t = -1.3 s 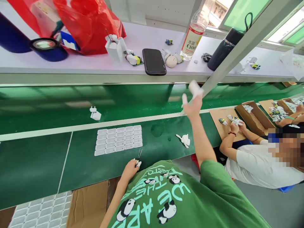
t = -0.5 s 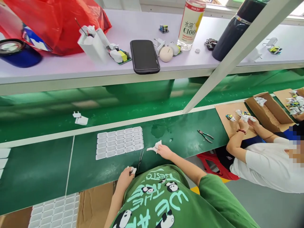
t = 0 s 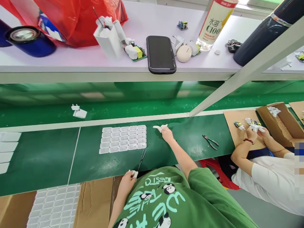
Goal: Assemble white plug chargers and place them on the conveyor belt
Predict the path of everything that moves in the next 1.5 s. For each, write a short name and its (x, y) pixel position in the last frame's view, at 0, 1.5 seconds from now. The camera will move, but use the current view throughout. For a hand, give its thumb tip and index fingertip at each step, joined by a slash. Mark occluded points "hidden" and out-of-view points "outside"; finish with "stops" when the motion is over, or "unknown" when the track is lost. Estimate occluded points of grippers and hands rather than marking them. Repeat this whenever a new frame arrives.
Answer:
crumpled white cloth: (162, 128) (158, 141)
right hand: (167, 130)/(163, 130) (161, 138)/(160, 139)

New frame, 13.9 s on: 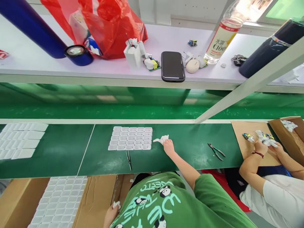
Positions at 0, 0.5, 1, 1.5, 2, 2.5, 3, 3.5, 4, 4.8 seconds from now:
crumpled white cloth: (163, 139) (158, 119) (164, 155) (164, 156) (164, 157) (165, 156) (164, 155) (164, 155) (162, 160) (161, 160)
row of white charger shells: (148, 139) (148, 139) (148, 139) (148, 139) (159, 140) (173, 142) stops
row of white charger shells: (139, 139) (139, 139) (139, 139) (139, 139) (139, 139) (139, 139) (138, 140) (156, 141) (166, 142) (167, 139)
right hand: (164, 140)/(162, 143) (157, 124)/(155, 126) (164, 158)/(163, 161) (165, 160)/(164, 163) (164, 161)/(162, 162) (164, 161)/(162, 162) (163, 160)/(161, 159) (161, 161)/(161, 161) (159, 165)/(161, 166) (159, 165)/(160, 165)

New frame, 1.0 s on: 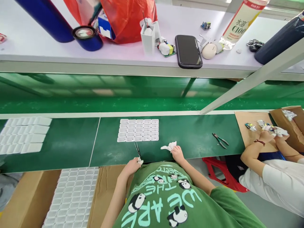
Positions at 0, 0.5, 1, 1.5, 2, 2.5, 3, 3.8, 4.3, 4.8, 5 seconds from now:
row of white charger shells: (155, 130) (155, 131) (167, 132) (182, 134) stops
row of white charger shells: (147, 130) (147, 130) (147, 130) (147, 130) (147, 132) (165, 133) (175, 133) stops
row of white charger shells: (139, 130) (139, 130) (139, 130) (139, 130) (139, 130) (139, 130) (139, 130) (142, 131) (197, 138) (190, 134) (189, 133)
left hand: (141, 162)/(142, 163) (154, 137)/(157, 127) (167, 138)/(171, 127) (180, 140)/(183, 128) (146, 139)/(150, 129) (163, 139)/(169, 129) (173, 139)/(177, 128) (140, 136)/(146, 126) (193, 145)/(199, 134) (185, 140)/(188, 129) (153, 133)/(152, 123)
right hand: (171, 149)/(170, 152) (172, 151)/(171, 154) (171, 152)/(169, 153) (172, 152)/(169, 153) (170, 151)/(168, 151) (168, 152)/(169, 152) (167, 156)/(169, 157) (167, 156)/(167, 155) unknown

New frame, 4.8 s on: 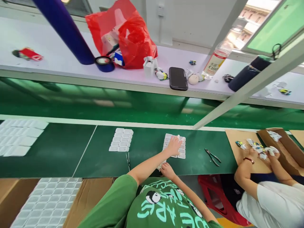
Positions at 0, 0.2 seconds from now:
left hand: (177, 153)/(180, 142) (145, 144)/(146, 133)

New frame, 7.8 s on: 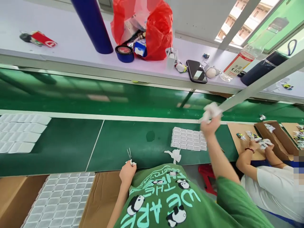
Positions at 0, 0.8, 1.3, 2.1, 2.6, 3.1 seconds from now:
crumpled white cloth: (175, 155) (153, 150) (127, 134) (125, 124) (143, 141) (141, 142)
metal tweezers: (130, 156) (116, 156) (111, 161) (101, 174) (109, 159) (113, 157)
left hand: (134, 164)/(133, 166) (118, 165)/(117, 169) (115, 170)/(114, 175) (107, 181)/(106, 185) (112, 168)/(110, 173) (114, 166)/(113, 171)
right hand: (206, 115)/(205, 109) (156, 154)/(151, 152) (133, 137)/(131, 136) (126, 130)/(126, 130) (146, 144)/(145, 146) (143, 144)/(142, 145)

